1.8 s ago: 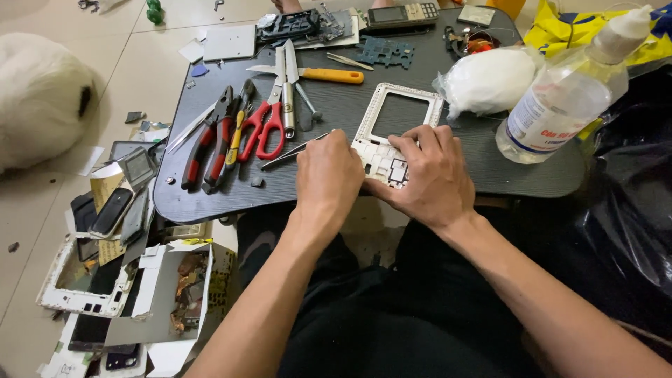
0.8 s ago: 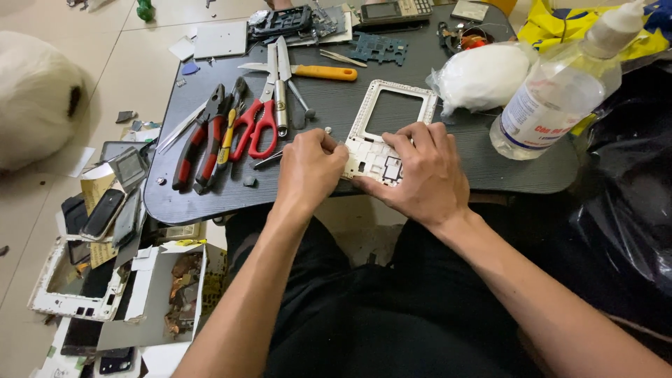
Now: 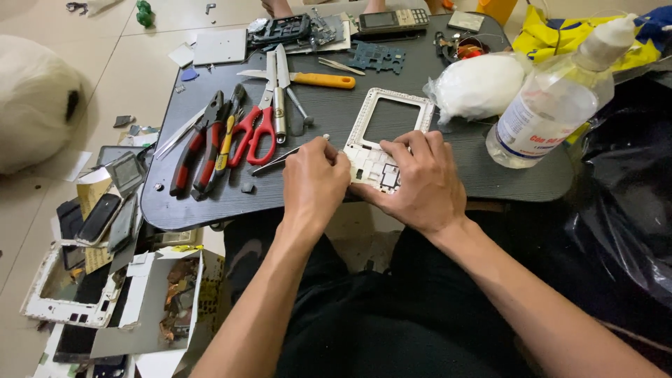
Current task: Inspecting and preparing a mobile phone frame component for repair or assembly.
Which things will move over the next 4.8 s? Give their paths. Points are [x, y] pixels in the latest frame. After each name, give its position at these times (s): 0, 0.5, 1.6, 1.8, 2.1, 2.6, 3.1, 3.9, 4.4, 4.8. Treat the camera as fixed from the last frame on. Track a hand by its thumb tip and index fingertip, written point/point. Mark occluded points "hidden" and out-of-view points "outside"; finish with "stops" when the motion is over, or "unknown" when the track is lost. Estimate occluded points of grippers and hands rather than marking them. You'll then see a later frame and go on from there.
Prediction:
left hand: [340, 160]/[337, 169] [345, 161]/[342, 167] [348, 161]/[345, 162] stops

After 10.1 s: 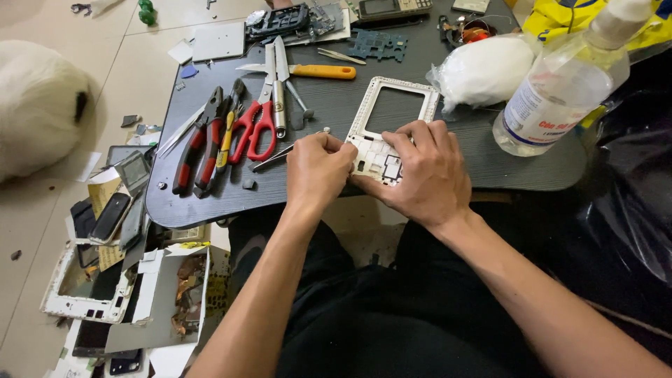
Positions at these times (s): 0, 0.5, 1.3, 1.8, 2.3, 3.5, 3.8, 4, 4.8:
small dark metal blade: hidden hidden [327, 134] [350, 145] [371, 150] [360, 152] [354, 157] stops
left hand: [347, 154]/[349, 159] [350, 155]/[350, 158] [326, 139]/[327, 142] [343, 155]/[343, 146] [367, 158]/[365, 152] [361, 166]/[359, 165] [348, 168]/[352, 168] stops
right hand: [352, 176]/[387, 137] [351, 176]/[386, 137] [365, 178]/[389, 137] [385, 147]/[402, 123] [394, 141]/[404, 129] [390, 138]/[404, 132] [387, 142]/[401, 137] stops

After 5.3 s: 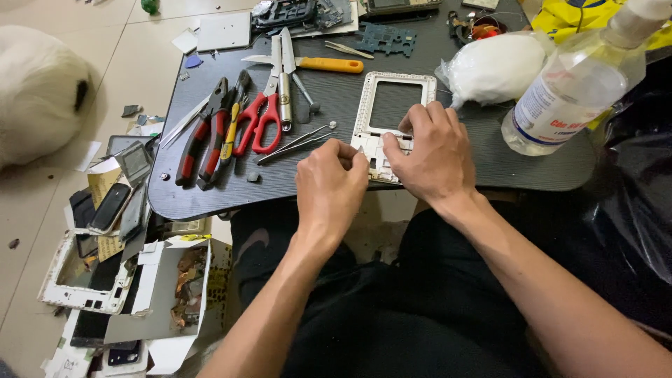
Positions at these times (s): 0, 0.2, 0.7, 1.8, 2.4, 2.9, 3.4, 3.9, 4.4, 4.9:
left hand: [356, 162]/[359, 165] [358, 162]/[359, 165] [352, 161]/[354, 164] [356, 153]/[358, 152] [357, 154]/[358, 154] [357, 157]/[359, 158] [355, 160]/[357, 160] [355, 162]/[358, 160] [352, 164]/[353, 164] [353, 163]/[352, 163]

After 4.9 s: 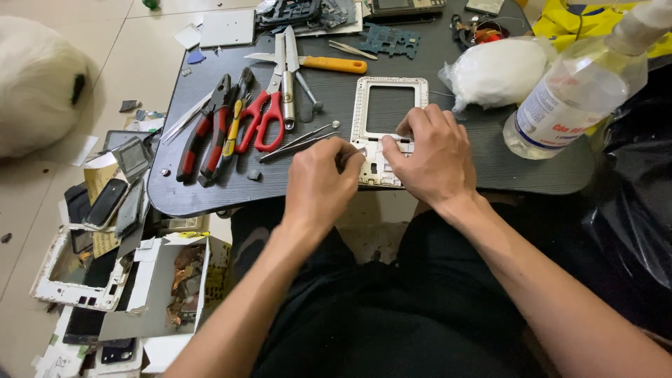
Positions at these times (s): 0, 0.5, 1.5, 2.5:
white plastic phone frame: [390, 131] [389, 130] [387, 131] [398, 142]
left hand: [355, 162]/[354, 162] [357, 161]/[356, 163] [356, 165]/[356, 164] [348, 150]/[349, 144]
right hand: [389, 138]/[402, 136] [387, 139]/[402, 135] [387, 139]/[403, 136] [399, 151]/[413, 144]

